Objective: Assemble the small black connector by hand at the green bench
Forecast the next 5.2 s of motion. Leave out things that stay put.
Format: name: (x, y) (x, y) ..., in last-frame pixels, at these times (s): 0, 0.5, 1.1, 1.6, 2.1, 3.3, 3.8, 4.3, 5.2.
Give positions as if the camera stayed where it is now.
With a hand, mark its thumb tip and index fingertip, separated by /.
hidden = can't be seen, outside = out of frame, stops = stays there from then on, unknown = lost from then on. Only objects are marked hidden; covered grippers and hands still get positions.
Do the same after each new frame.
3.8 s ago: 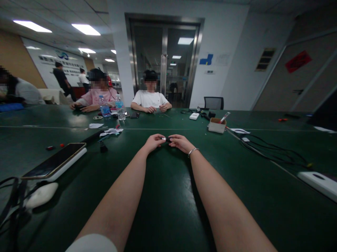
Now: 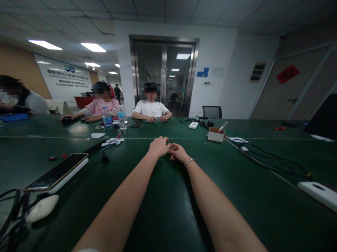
left hand: (170, 144)/(168, 142) (169, 147)/(168, 147) (166, 152)/(165, 150) (165, 147)/(165, 149) stops

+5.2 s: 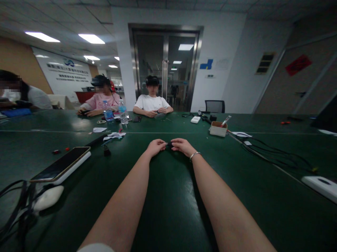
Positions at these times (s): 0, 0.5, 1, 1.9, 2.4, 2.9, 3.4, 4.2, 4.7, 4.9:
black USB charger plug: (170, 145) (172, 145) hidden hidden hidden hidden (212, 146) stops
black USB charger plug: (107, 152) (107, 152) (107, 152) hidden hidden (166, 143) stops
right hand: (172, 144)/(171, 142) (171, 148)/(170, 142) (199, 143)/(200, 139) (198, 135)/(199, 134) unknown

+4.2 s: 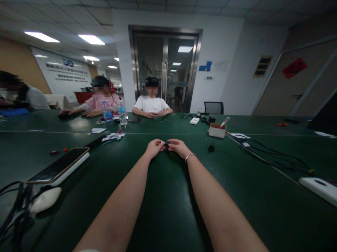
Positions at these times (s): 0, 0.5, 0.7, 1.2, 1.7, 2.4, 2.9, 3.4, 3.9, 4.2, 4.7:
left hand: (165, 143)/(164, 143) (163, 140)/(161, 149) (163, 140)/(160, 149) (163, 140)/(160, 150) (162, 140)/(161, 148) (163, 141)/(162, 147) (164, 144)/(162, 145) stops

